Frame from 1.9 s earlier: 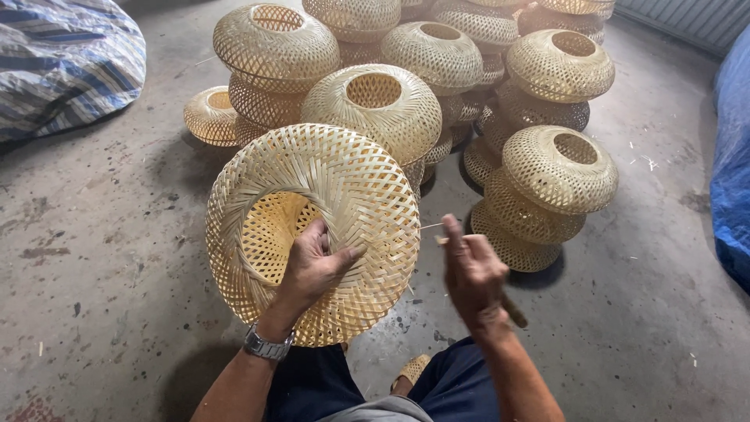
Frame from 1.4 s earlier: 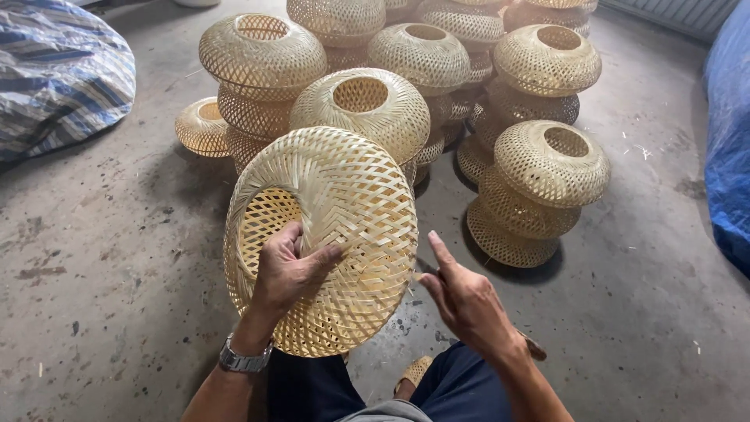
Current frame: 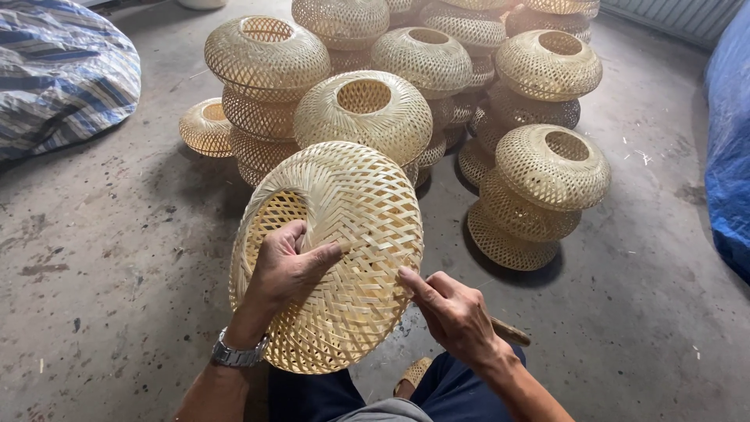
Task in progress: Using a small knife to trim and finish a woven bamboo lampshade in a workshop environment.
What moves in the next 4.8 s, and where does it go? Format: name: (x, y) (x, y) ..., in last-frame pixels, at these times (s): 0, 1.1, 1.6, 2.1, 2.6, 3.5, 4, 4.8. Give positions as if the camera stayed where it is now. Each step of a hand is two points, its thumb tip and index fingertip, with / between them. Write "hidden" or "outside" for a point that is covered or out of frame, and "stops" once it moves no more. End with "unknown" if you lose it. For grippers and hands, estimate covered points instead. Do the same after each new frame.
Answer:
woven bamboo lampshade: (327, 256) (334, 254) (338, 254) (334, 264) (326, 254) (293, 219) (313, 233) (324, 236)
small wooden-handled knife: (465, 314) (460, 311) (459, 301) (481, 278) (534, 305) (478, 312) (450, 316) (418, 315)
left hand: (334, 247)/(333, 232) (321, 245)/(322, 230) (319, 245)/(321, 228) (314, 237)/(321, 224) (307, 240)/(314, 225) (318, 254)/(311, 235) (285, 239)/(285, 225) (285, 248)/(287, 230)
right hand: (411, 297)/(405, 267) (433, 284)/(433, 238) (419, 283)/(412, 237) (425, 281)/(403, 262) (496, 232)/(498, 205) (389, 267)/(393, 227) (426, 255)/(426, 226) (369, 288)/(387, 250)

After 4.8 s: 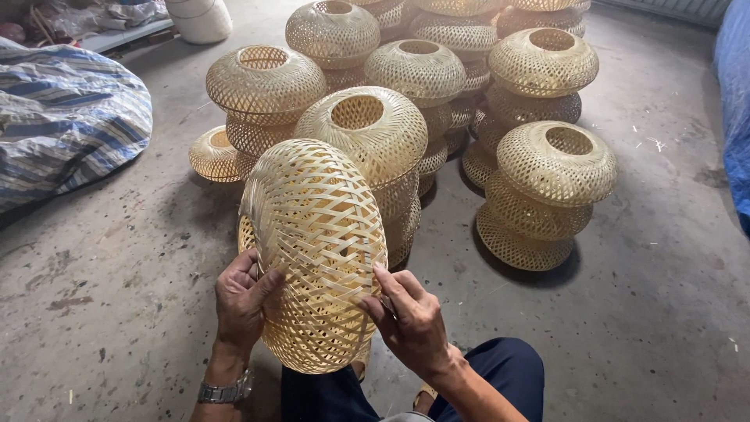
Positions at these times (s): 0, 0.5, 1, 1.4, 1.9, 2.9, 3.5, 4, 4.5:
woven bamboo lampshade: (313, 254) (307, 249) (305, 254) (309, 258) (313, 266) (282, 249) (268, 246) (294, 265) (291, 268)
small wooden-handled knife: (410, 326) (413, 310) (416, 296) (421, 294) (431, 301) (449, 313) (447, 310) (447, 309) (448, 316)
left hand: (277, 269)/(279, 250) (288, 246)/(296, 236) (304, 248)/(307, 236) (308, 249)/(313, 240) (314, 254)/(318, 247) (338, 265)/(329, 260) (340, 265)/(330, 262) (333, 266)/(330, 244) (325, 261)/(331, 253)
right hand: (360, 302)/(374, 263) (370, 304)/(385, 265) (359, 301)/(361, 263) (371, 302)/(379, 265) (374, 305)/(380, 261) (380, 290)/(388, 244) (373, 285)/(376, 234) (383, 289)/(361, 258) (384, 292)/(382, 247)

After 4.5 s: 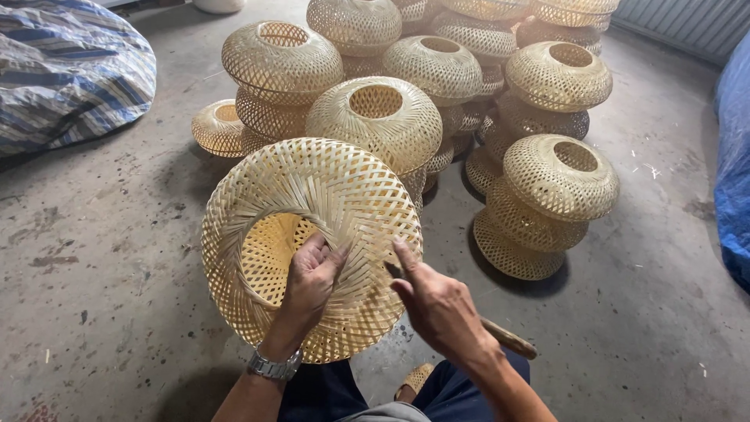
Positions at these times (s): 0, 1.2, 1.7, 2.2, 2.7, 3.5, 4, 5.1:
woven bamboo lampshade: (312, 249) (316, 255) (316, 254) (324, 256) (332, 234) (330, 226) (312, 239) (320, 262)
small wooden-handled knife: (462, 312) (465, 321) (460, 316) (497, 299) (448, 329) (448, 312) (454, 325) (455, 290)
left hand: (346, 245)/(351, 238) (356, 257)/(358, 248) (356, 257)/(359, 244) (353, 255)/(358, 238) (327, 228)/(322, 212) (307, 229)/(309, 209) (322, 230)/(317, 217) (306, 218)/(313, 208)
right hand: (399, 282)/(403, 239) (405, 289)/(404, 254) (392, 293)/(376, 258) (433, 262)/(424, 234) (431, 278)/(428, 249) (396, 279)/(395, 237) (401, 290)/(398, 255) (422, 260)/(423, 230)

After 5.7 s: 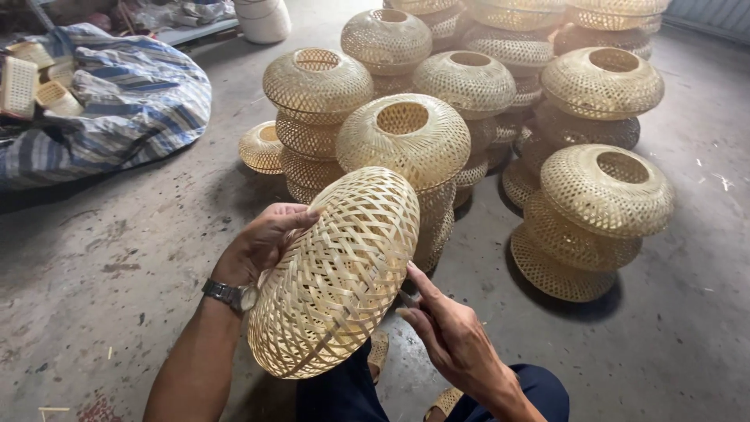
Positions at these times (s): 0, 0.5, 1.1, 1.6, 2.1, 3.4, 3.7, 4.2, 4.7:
woven bamboo lampshade: (334, 272) (326, 267) (307, 223) (309, 234) (322, 234) (334, 242) stops
small wooden-handled knife: (445, 334) (439, 347) (439, 349) (428, 281) (443, 301) (441, 318) (444, 323) (467, 319) (467, 324)
left hand: (313, 211)/(327, 216) (300, 201)/(315, 214) (297, 254)/(296, 253) (304, 272)/(301, 271) (304, 239)/(297, 223) (352, 255)/(354, 240) (364, 262)/(363, 242) (372, 271)/(368, 248) (373, 273)/(369, 248)
right hand: (406, 312)/(413, 259) (420, 289)/(409, 261) (420, 298)/(407, 286) (377, 262)/(397, 217) (400, 267)/(412, 231) (401, 285)/(415, 249) (407, 291)/(419, 258) (427, 286)/(438, 249) (413, 281)/(412, 243)

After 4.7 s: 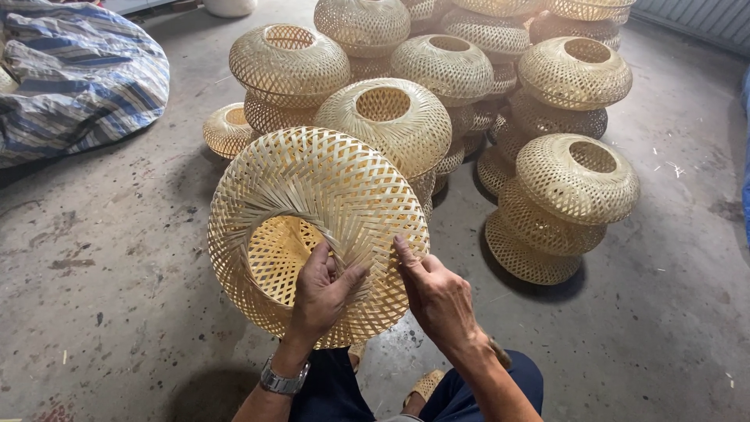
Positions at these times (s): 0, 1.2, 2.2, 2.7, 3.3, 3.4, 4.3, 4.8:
woven bamboo lampshade: (319, 237) (320, 238) (322, 238) (327, 237) (329, 239) (330, 240) (351, 246) (337, 233)
small wooden-handled knife: (455, 314) (445, 311) (489, 293) (444, 309) (473, 294) (477, 291) (475, 301) (473, 303)
left hand: (359, 265)/(354, 239) (357, 275)/(362, 242) (355, 275)/(361, 245) (360, 278)/(366, 244) (359, 279)/(368, 249) (358, 279)/(368, 250) (370, 253)/(372, 240) (365, 255)/(366, 237)
right hand: (399, 272)/(399, 234) (379, 285)/(382, 234) (464, 247)/(480, 217) (388, 278)/(397, 229) (414, 276)/(388, 253) (412, 283)/(385, 260) (433, 280)/(438, 261) (418, 286)/(427, 270)

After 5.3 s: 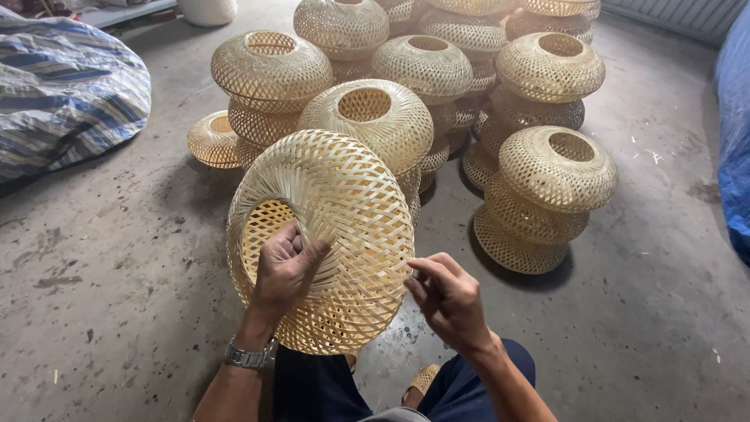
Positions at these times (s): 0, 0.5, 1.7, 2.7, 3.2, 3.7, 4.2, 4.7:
small wooden-handled knife: (445, 299) (426, 297) (439, 307) (444, 293) (447, 278) (440, 286) (448, 296) (443, 297)
left hand: (322, 242)/(326, 225) (320, 248)/(327, 228) (318, 238)/(324, 230) (332, 242)/(332, 225) (339, 248)/(337, 226) (336, 243)/(334, 225) (333, 256)/(334, 232) (330, 251)/(331, 230)
right hand: (407, 281)/(409, 265) (381, 280)/(388, 268) (395, 263)/(417, 234) (404, 267)/(406, 247) (393, 256)/(410, 248) (399, 264)/(403, 247) (395, 292)/(399, 258) (400, 275)/(401, 253)

